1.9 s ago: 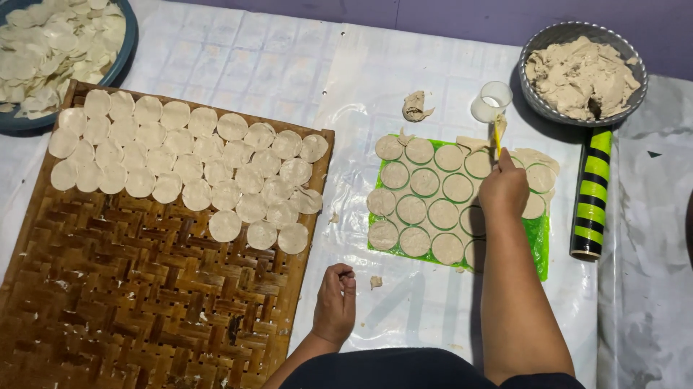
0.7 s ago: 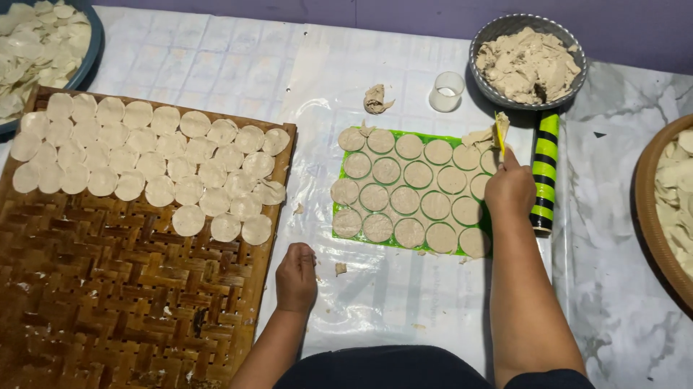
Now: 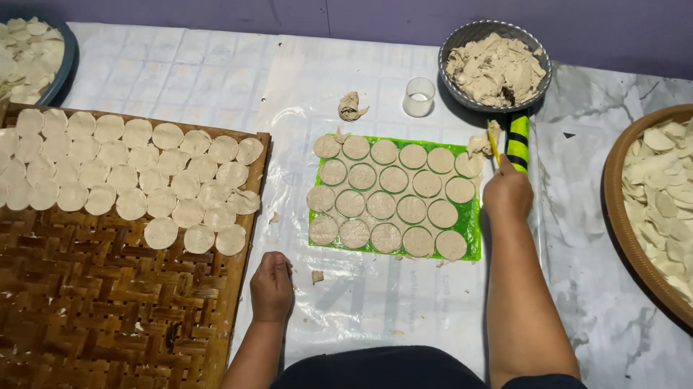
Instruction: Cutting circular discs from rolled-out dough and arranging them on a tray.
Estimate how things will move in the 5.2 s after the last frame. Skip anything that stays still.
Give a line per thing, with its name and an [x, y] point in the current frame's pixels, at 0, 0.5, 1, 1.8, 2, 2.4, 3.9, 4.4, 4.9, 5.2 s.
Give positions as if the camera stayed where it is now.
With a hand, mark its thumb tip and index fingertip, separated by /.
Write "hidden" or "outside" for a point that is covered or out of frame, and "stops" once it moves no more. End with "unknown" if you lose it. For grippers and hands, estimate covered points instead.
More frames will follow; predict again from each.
yellow plastic spatula: [494, 145] [511, 125] [392, 85] [473, 141] [512, 205] [497, 215] [412, 134] [498, 196] [490, 192] [491, 180]
clump of dough trimmings: [486, 138] [511, 112] [376, 95] [370, 107] stops
right hand: [498, 171]/[500, 156] [517, 172]/[523, 147] [412, 116]/[405, 93] [473, 181]/[470, 171] [528, 238]/[528, 216] [509, 234]/[506, 225] [427, 151]/[422, 158] [520, 222]/[513, 202] [504, 206]/[503, 203] [510, 201]/[504, 190]

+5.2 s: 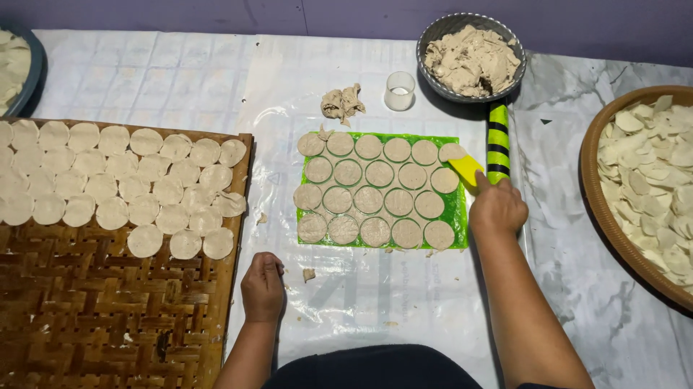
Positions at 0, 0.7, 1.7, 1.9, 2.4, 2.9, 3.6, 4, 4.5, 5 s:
yellow plastic spatula: [467, 169] [333, 252] [318, 276] [324, 274] [328, 273] [342, 273] [460, 211] [461, 202] [370, 212] [310, 260]
round dough disc: [452, 152] [308, 248] [131, 264] [148, 241] [144, 232] [123, 239] stops
round dough disc: [445, 180] [445, 180] [445, 180] [445, 180] [445, 180] [445, 180] [445, 180] [444, 182] [343, 201] [270, 252]
left hand: [269, 255]/[279, 264] [254, 223]/[298, 223] [45, 285]/[83, 256] [69, 248]/[102, 226] [81, 237]/[95, 221] [102, 237]/[71, 227] [264, 264]/[232, 235] [258, 266]/[231, 237] [246, 233]/[291, 230] [202, 242]/[241, 226]
right hand: [485, 188]/[479, 177] [386, 261]/[347, 247] [353, 293]/[331, 274] [360, 290]/[338, 270] [364, 292]/[342, 271] [380, 293]/[358, 271] [476, 225]/[475, 224] [472, 217]/[475, 217] [412, 237]/[387, 215] [355, 272]/[325, 259]

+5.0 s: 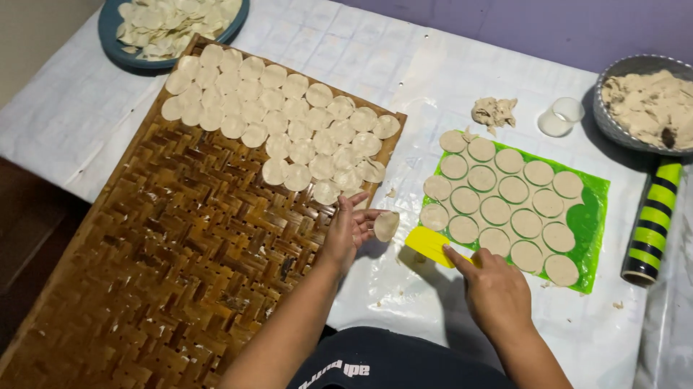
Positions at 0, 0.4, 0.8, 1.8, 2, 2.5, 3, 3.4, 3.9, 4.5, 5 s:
yellow plastic spatula: [431, 246] [447, 252] [450, 255] [570, 255] [601, 273] [579, 270] [583, 250] [599, 261] [569, 250] [488, 243] [467, 242]
round dough disc: [387, 226] [272, 178] [261, 160] [253, 156] stops
round dough disc: [559, 237] [559, 237] [559, 237] [559, 237] [559, 237] [559, 237] [556, 230] [559, 230] [561, 229] [467, 228] [449, 230]
left hand: [339, 196]/[367, 194] [236, 163]/[248, 151] [219, 143]/[230, 135] [350, 210]/[323, 178] [376, 231]/[354, 193] [374, 230]/[352, 193] [372, 223]/[357, 192] [398, 225]/[406, 209] [403, 235]/[411, 224] [433, 218]/[442, 208] [437, 225]/[439, 216]
right hand: [475, 273]/[447, 251] [480, 282]/[463, 259] [485, 286]/[466, 261] [586, 295]/[580, 268] [619, 310]/[612, 286] [602, 299]/[592, 282] [598, 294]/[594, 266] [620, 295]/[611, 272] [589, 286]/[577, 263] [517, 282]/[502, 247] [498, 280]/[480, 247]

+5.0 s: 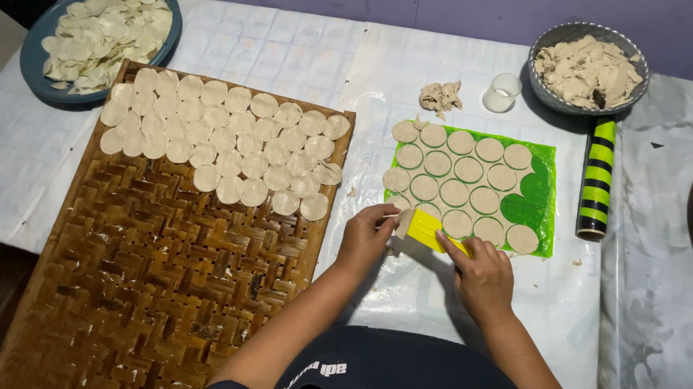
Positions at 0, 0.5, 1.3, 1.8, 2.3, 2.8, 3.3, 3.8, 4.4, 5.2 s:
yellow plastic spatula: [426, 230] [425, 233] [441, 237] [445, 239] [552, 264] [544, 267] [535, 252] [431, 248] [426, 245] [439, 244]
round dough disc: [404, 223] [345, 209] [187, 177] [178, 177] [169, 172] stops
round dough disc: [522, 239] [522, 239] [522, 239] [522, 239] [522, 239] [522, 239] [513, 234] [399, 239] [261, 201] [160, 162]
left hand: [394, 219]/[396, 209] [343, 206]/[341, 205] [177, 172]/[174, 172] [163, 177]/[163, 173] [277, 192]/[256, 170] [362, 255]/[361, 231] [363, 248]/[363, 227] [359, 207]/[392, 214] [243, 205]/[244, 188] [117, 159]/[125, 155]
right hand: [460, 262]/[437, 233] [458, 269]/[439, 238] [474, 271]/[455, 244] [477, 273]/[460, 246] [573, 305]/[568, 277] [568, 305]/[557, 281] [562, 292]/[548, 266] [477, 274]/[448, 247] [463, 270]/[440, 249] [475, 270]/[456, 247]

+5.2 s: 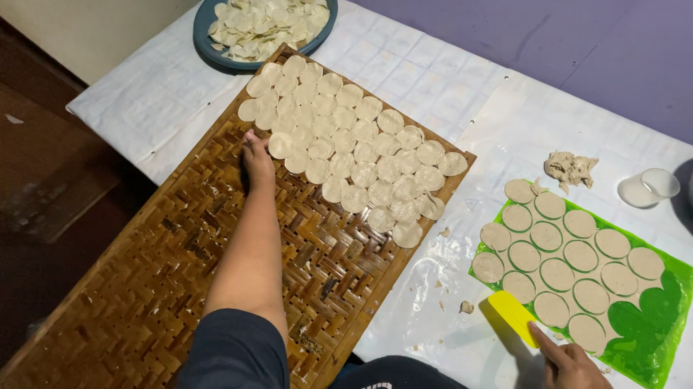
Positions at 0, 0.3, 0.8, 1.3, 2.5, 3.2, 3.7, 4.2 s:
yellow plastic spatula: [514, 318] [510, 318] [567, 324] [634, 368] [659, 310] [614, 214] [560, 187] [581, 174]
small dough scrap: hidden hidden hidden [625, 290] [649, 282] [611, 191] [565, 168] hidden
left hand: [250, 133]/[252, 129] [250, 134]/[243, 129] [379, 218]/[360, 186] [427, 272]/[411, 231] [428, 267]/[414, 228] stops
right hand: [549, 362]/[534, 329] [543, 360]/[530, 328] [593, 373]/[582, 340] outside/[649, 385] [661, 339]/[667, 321] [628, 244]/[631, 226] [566, 202]/[566, 217] [574, 200]/[585, 182]

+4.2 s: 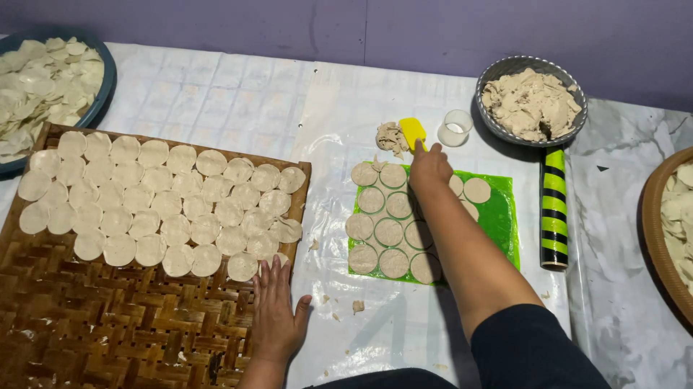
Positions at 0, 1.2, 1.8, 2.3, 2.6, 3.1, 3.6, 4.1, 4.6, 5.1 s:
yellow plastic spatula: [414, 134] [500, 214] [457, 197] [349, 275] [337, 278] [385, 262] [397, 256] [385, 265] [483, 251] [465, 234]
round dough disc: [476, 190] [476, 190] [439, 182] [314, 271] [283, 275] [74, 256] [70, 228] [49, 244] stops
left hand: [310, 293]/[284, 261] [306, 296]/[279, 263] [280, 276]/[287, 254] [250, 256]/[290, 243] [228, 275]/[253, 248] [20, 266]/[38, 242] [8, 234]/[38, 223] [23, 229]/[13, 229] [294, 290]/[267, 254] [311, 291]/[282, 257]
right hand: [418, 159]/[421, 140] [521, 235]/[512, 228] [478, 223]/[478, 208] [389, 290]/[368, 274] [372, 295]/[359, 279] [417, 281]/[406, 262] [428, 275]/[418, 258] [414, 288]/[404, 267] [505, 284]/[500, 264] [477, 268]/[478, 245]

